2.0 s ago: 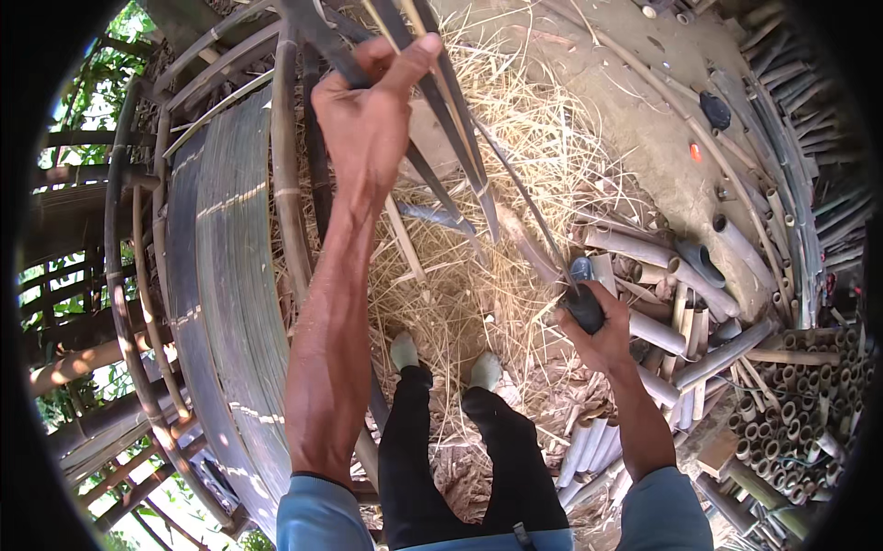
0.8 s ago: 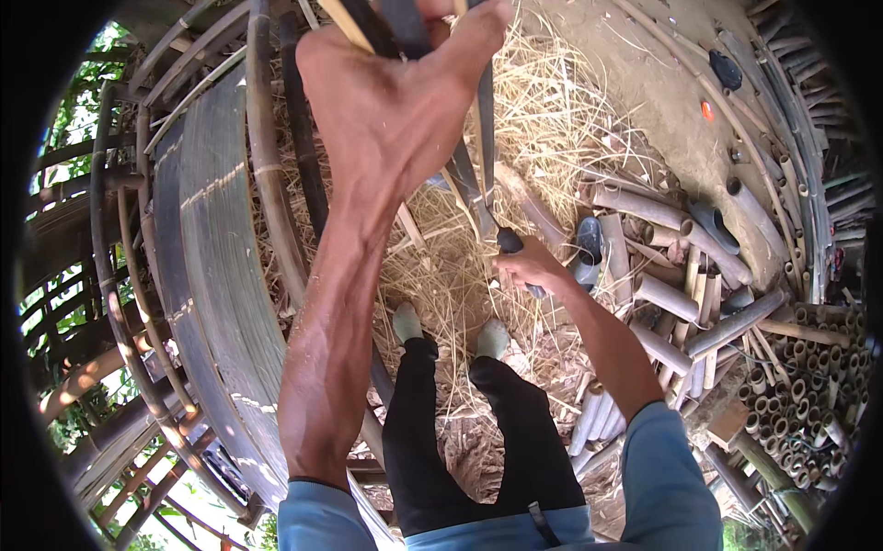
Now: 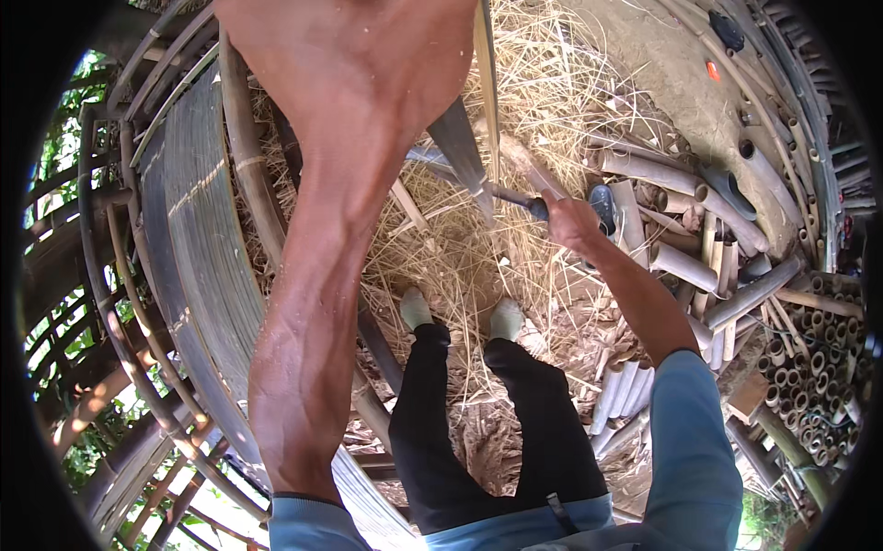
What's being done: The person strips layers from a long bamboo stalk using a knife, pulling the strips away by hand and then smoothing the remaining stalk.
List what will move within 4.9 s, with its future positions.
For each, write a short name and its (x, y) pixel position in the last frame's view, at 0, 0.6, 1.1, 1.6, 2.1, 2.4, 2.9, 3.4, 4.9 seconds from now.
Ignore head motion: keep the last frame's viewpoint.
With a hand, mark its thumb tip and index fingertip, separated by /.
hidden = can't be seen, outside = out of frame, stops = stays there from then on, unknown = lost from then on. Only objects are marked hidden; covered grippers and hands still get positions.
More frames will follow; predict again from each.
long dark split bamboo strips: (455, 117) hidden hidden hidden (123, 466) (173, 396) (202, 409) (207, 417) (214, 396)
black-handled knife: (508, 194) (490, 281) (759, 289) (536, 340) (394, 402) (457, 392) (415, 446) (453, 502) (464, 475)
right hand: (544, 225)/(541, 204) (556, 326)/(566, 304) (713, 367)/(736, 335) (543, 433)/(560, 361) (459, 476)/(458, 432) (496, 452)/(510, 414) (469, 507)/(476, 479) outside/(513, 520) (512, 531)/(513, 481)

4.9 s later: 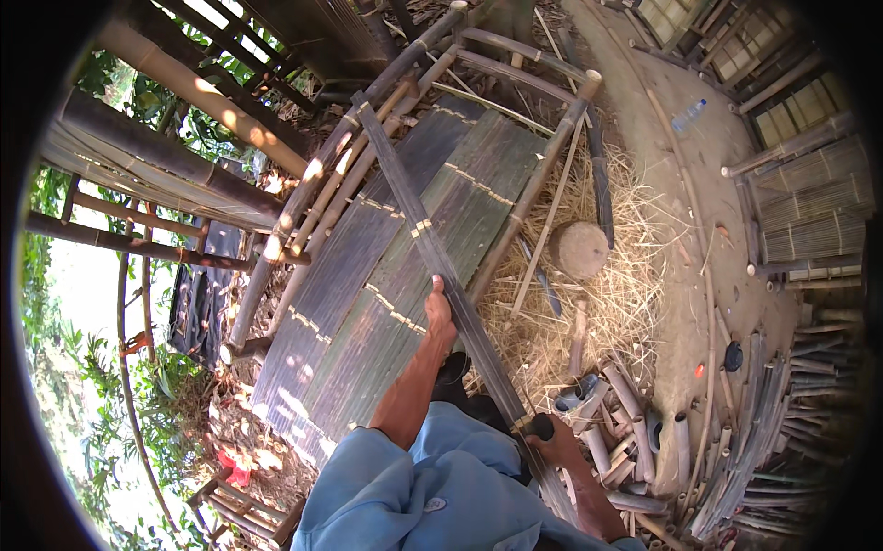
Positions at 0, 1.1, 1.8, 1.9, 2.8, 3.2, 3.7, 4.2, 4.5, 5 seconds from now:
long dark split bamboo strips: (453, 292) (458, 274) (303, 84) (248, 125) (323, 236) (336, 223) (341, 216) (345, 221) (337, 219) hidden
black-handled knife: (528, 405) (538, 379) (591, 382) (582, 396) (531, 405) (522, 396) (516, 389) (517, 392) (516, 391) (532, 407)
left hand: (436, 275)/(457, 284) (471, 288)/(474, 304) outside (272, 23)/(278, 62) (316, 255)/(305, 260) (322, 243)/(311, 250) (328, 234)/(317, 239) (333, 235)/(325, 242) (324, 243)/(315, 240) (364, 319)/(357, 312)
right hand: (526, 440)/(539, 420) (531, 433)/(555, 415) (573, 420)/(585, 417) (568, 426)/(579, 424) (522, 431)/(542, 429) (512, 423)/(536, 415) (507, 412)/(524, 414) (512, 410)/(529, 411) (505, 410)/(525, 412) (525, 428)/(539, 425)

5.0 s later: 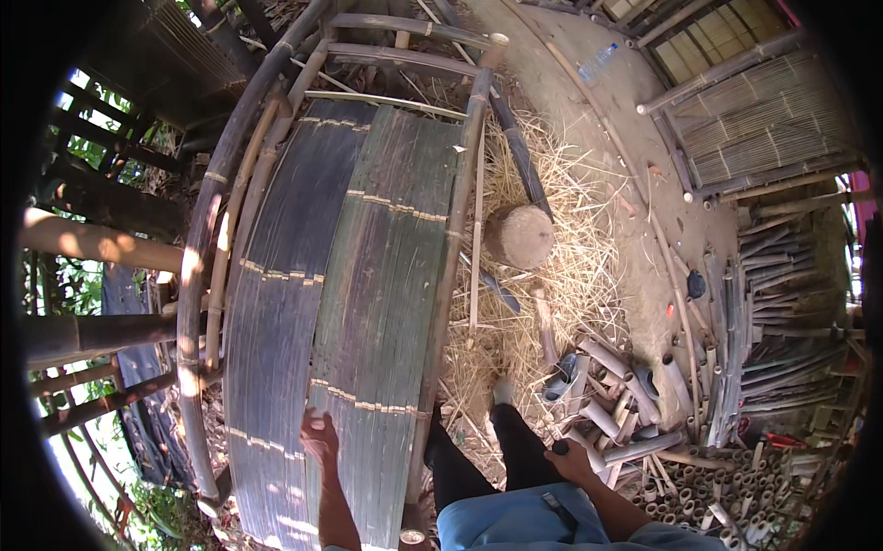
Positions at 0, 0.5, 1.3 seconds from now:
black-handled knife: (544, 431) (511, 353) (491, 399)
left hand: (324, 414)/(313, 409) (355, 497)/(345, 501) (320, 522)/(316, 525)
right hand: (546, 455)/(558, 445) (529, 383)/(536, 371) (490, 428)/(496, 421)

